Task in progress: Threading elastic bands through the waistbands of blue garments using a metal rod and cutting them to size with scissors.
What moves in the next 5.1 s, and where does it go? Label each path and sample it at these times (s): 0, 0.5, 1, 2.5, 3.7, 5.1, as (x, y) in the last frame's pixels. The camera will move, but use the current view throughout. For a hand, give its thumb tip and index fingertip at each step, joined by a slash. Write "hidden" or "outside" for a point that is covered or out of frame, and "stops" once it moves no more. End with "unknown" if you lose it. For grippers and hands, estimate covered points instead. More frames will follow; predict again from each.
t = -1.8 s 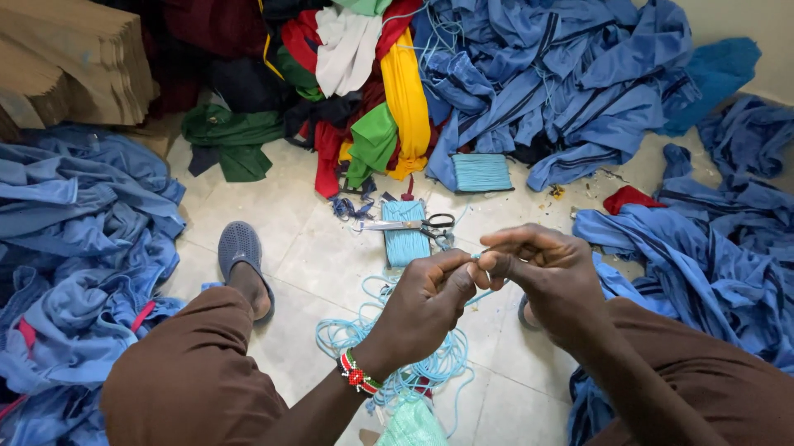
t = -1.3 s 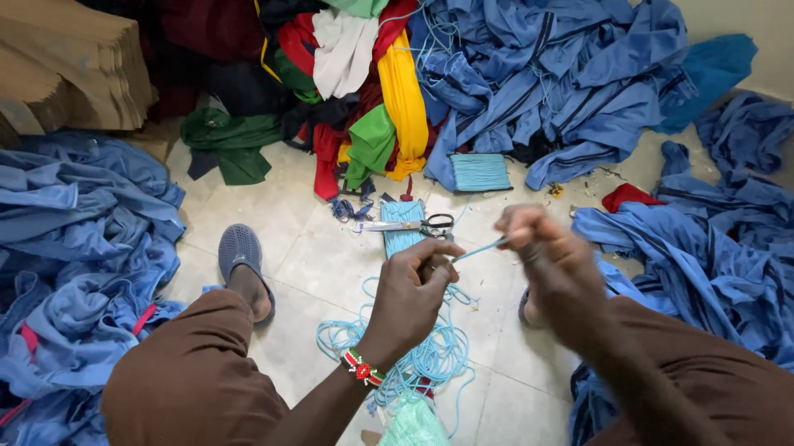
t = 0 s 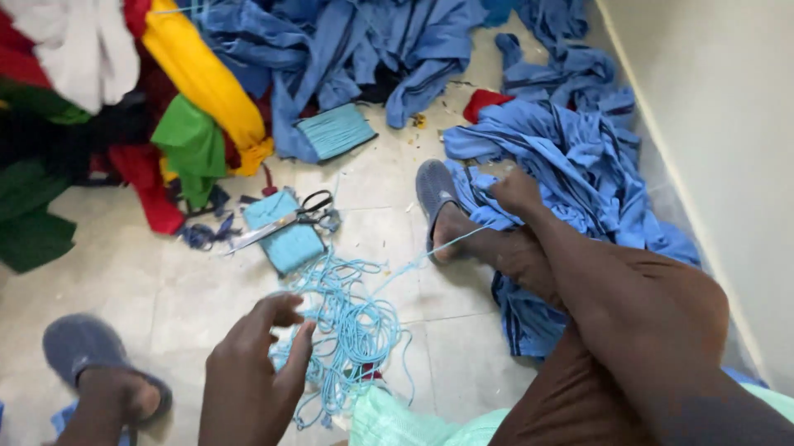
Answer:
blue shorts with dark stripes: (509, 198) (525, 199) outside (99, 421) (177, 381) (250, 394)
thin metal threading rod: hidden hidden hidden hidden (256, 177) (271, 192)
loose light blue elastic cord: (351, 328) (349, 319) (326, 338) outside (269, 445) (301, 442)
right hand: (490, 185)/(501, 188) (519, 201)/(524, 192) (464, 124)/(476, 114) (164, 355)/(197, 239) (276, 244)/(282, 202) (277, 261)/(280, 214)

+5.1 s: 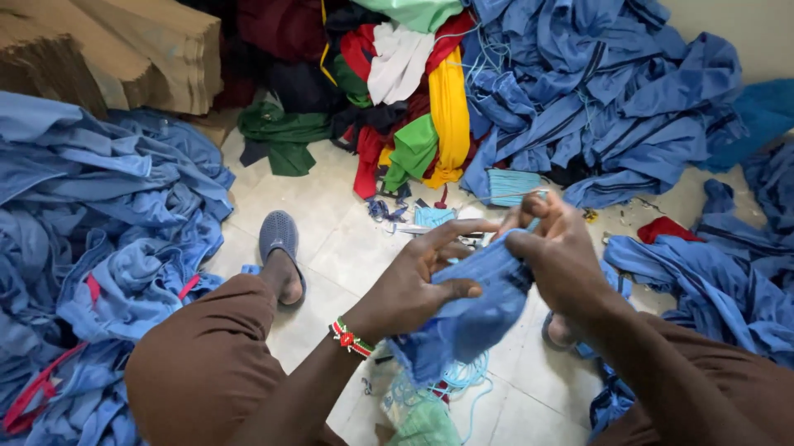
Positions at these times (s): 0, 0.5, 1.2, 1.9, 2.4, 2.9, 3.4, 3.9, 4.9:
blue shorts with dark stripes: (471, 310) (453, 318) (442, 321) (445, 358) (458, 322) (471, 323) (471, 318) (480, 288) (468, 298)
thin metal threading rod: (541, 198) (543, 208) (486, 256) (460, 255) (443, 254) hidden hidden hidden hidden
loose light blue elastic cord: (457, 374) (467, 398) (459, 399) (440, 393) (427, 389) (426, 387) (433, 380) (434, 364) (424, 371)
left hand: (491, 297)/(494, 220) (455, 297)/(478, 257) (448, 315)/(478, 239) (466, 298)/(490, 284) (457, 273)/(456, 259) (460, 282)/(470, 248) (477, 273)/(474, 279) (460, 246)/(452, 270) (465, 267)/(470, 258)
right hand: (509, 244)/(538, 215) (569, 199)/(560, 219) (524, 243)/(525, 284) (466, 291)/(454, 265) (463, 284)/(464, 268) (480, 271)/(473, 266) (492, 247)/(486, 258) (537, 241)/(540, 235) (496, 245)/(499, 245)

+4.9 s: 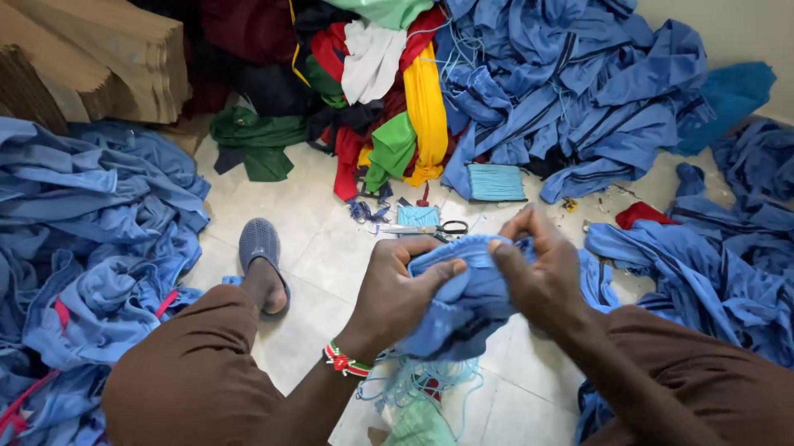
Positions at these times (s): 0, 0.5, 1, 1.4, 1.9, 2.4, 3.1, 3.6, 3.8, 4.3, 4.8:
blue shorts with dark stripes: (462, 300) (475, 304) (471, 333) (474, 331) (447, 275) (467, 335) (468, 318) (474, 325) (463, 337) (471, 327) (475, 316)
loose light blue elastic cord: (419, 375) (413, 382) (369, 335) (368, 331) (452, 358) (477, 397) (431, 388) (421, 391) (411, 398) (390, 388) (419, 384)
left hand: (458, 269)/(463, 259) (439, 288)/(470, 271) (481, 279)/(462, 308) (473, 276)/(437, 313) (445, 260)/(448, 284) (485, 286)/(445, 332) (446, 276)/(449, 275) (463, 286)/(462, 282) (463, 289)/(462, 282) (464, 291)/(472, 287) (446, 298)/(467, 287)
right hand: (488, 246)/(492, 245) (495, 252)/(504, 258) (532, 249)/(473, 279) (503, 269)/(516, 287) (510, 305)/(496, 231) (492, 316)/(473, 279) (488, 269)/(489, 268) (498, 267)/(491, 271) (455, 289)/(454, 278) (494, 272)/(490, 270) (495, 262)/(506, 260)

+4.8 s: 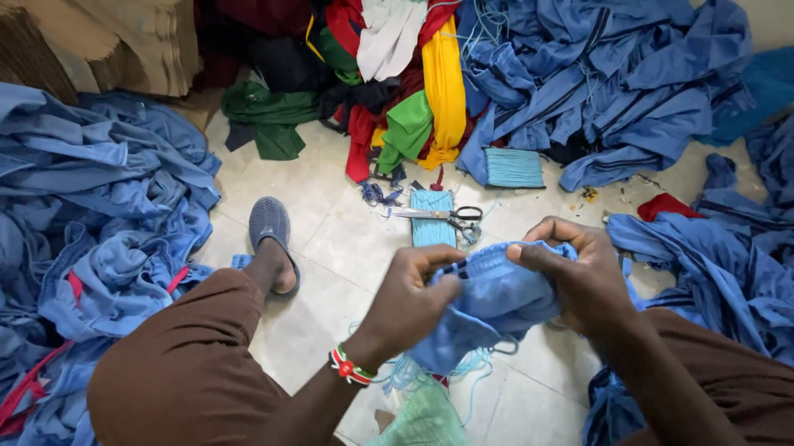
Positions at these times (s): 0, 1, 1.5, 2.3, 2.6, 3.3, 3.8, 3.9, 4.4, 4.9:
blue shorts with dark stripes: (486, 304) (481, 329) (477, 317) (451, 304) (469, 298) (466, 303) (476, 323) (470, 326) (488, 312) (478, 325)
loose light blue elastic cord: (428, 372) (373, 327) (370, 327) (473, 358) (429, 372) (430, 372) (399, 371) (399, 375) (421, 369) (369, 322)
left hand: (457, 285)/(479, 273) (492, 280)/(494, 300) (483, 268)/(478, 305) (452, 259)/(454, 283) (449, 261)/(454, 253) (453, 274)/(458, 273) (476, 282)/(472, 280) (476, 278)/(471, 276) (465, 283)/(471, 286) (477, 276)/(462, 307)
right hand: (508, 247)/(519, 246) (526, 259)/(516, 274) (527, 254)/(531, 272) (489, 304)/(481, 236) (495, 247)/(504, 277) (490, 252)/(486, 242) (487, 257)/(494, 270) (466, 269)/(473, 264) (496, 263)/(509, 270) (520, 248)/(470, 280)

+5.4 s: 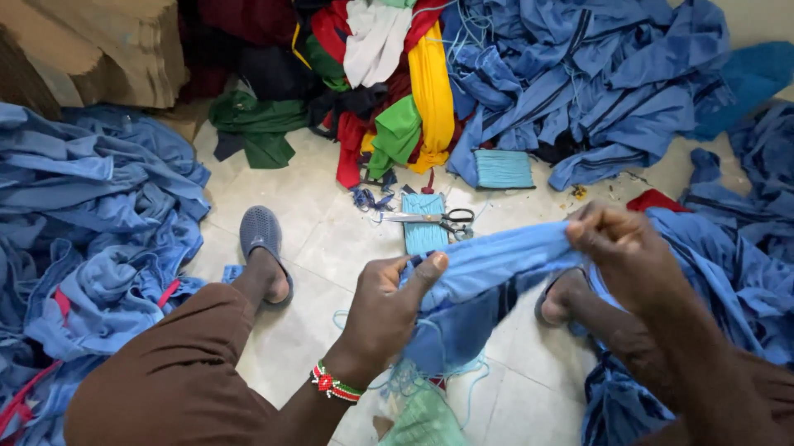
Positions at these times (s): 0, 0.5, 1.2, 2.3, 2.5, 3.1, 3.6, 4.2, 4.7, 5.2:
blue shorts with dark stripes: (478, 287) (470, 316) (468, 307) (479, 300) (469, 324) (482, 319) (475, 326) (457, 297) (431, 315) (460, 299)
loose light blue elastic cord: (416, 378) (359, 322) (400, 302) (421, 374) (403, 382) (391, 379) (385, 386) (443, 366) (419, 374) (410, 368)
left hand: (448, 262)/(458, 287) (463, 270)/(466, 311) (502, 315)/(477, 333) (446, 286)/(471, 263) (469, 281)/(476, 273) (470, 281)/(475, 284) (467, 268)/(467, 281) (454, 270)/(446, 220) (406, 245)/(434, 269) (469, 274)/(462, 279)
right hand: (557, 238)/(559, 248) (494, 306)/(486, 258) (517, 293)/(511, 247) (518, 245)/(521, 246) (474, 277)/(477, 260) (521, 250)/(516, 257) (498, 251)/(496, 266) (476, 266)/(475, 253) (451, 257)/(444, 231) (512, 223)/(467, 244)

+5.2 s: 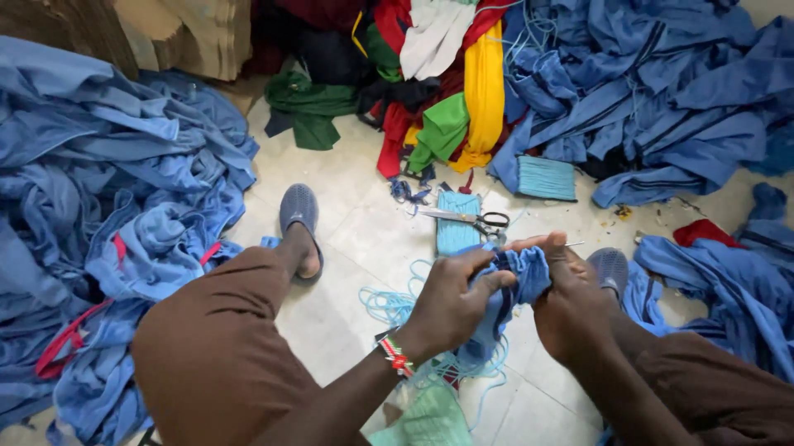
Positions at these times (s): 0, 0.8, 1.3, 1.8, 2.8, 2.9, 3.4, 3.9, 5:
blue shorts with dark stripes: (499, 297) (476, 337) (468, 315) (487, 305) (451, 300) (451, 306) (455, 310) (452, 300) (439, 284)
thin metal threading rod: (568, 245) (558, 257) hidden hidden (544, 301) (539, 312) hidden hidden hidden
loose light blue elastic cord: (440, 359) (442, 361) (460, 369) (455, 362) (442, 358) (438, 360) (427, 363) (409, 341) (415, 356)
black-handled metal scissors: (471, 219) (471, 219) (471, 219) (471, 219) (471, 219) (471, 219) (471, 219) (453, 194) (445, 292)
left hand: (513, 273)/(504, 278) (503, 301)/(500, 320) (449, 252)/(460, 254) (480, 273)/(482, 266) (383, 236)/(382, 247) (368, 236)/(365, 242) (418, 266)/(423, 284) (430, 263)/(428, 279) (391, 275)/(395, 293)
right hand: (561, 228)/(510, 244) (592, 218)/(569, 239) (555, 269)/(563, 265) (497, 288)/(522, 286) (521, 330)/(529, 317) (518, 340)/(530, 339) (497, 360)/(504, 345) (491, 232)/(495, 217) (473, 342)/(479, 350)

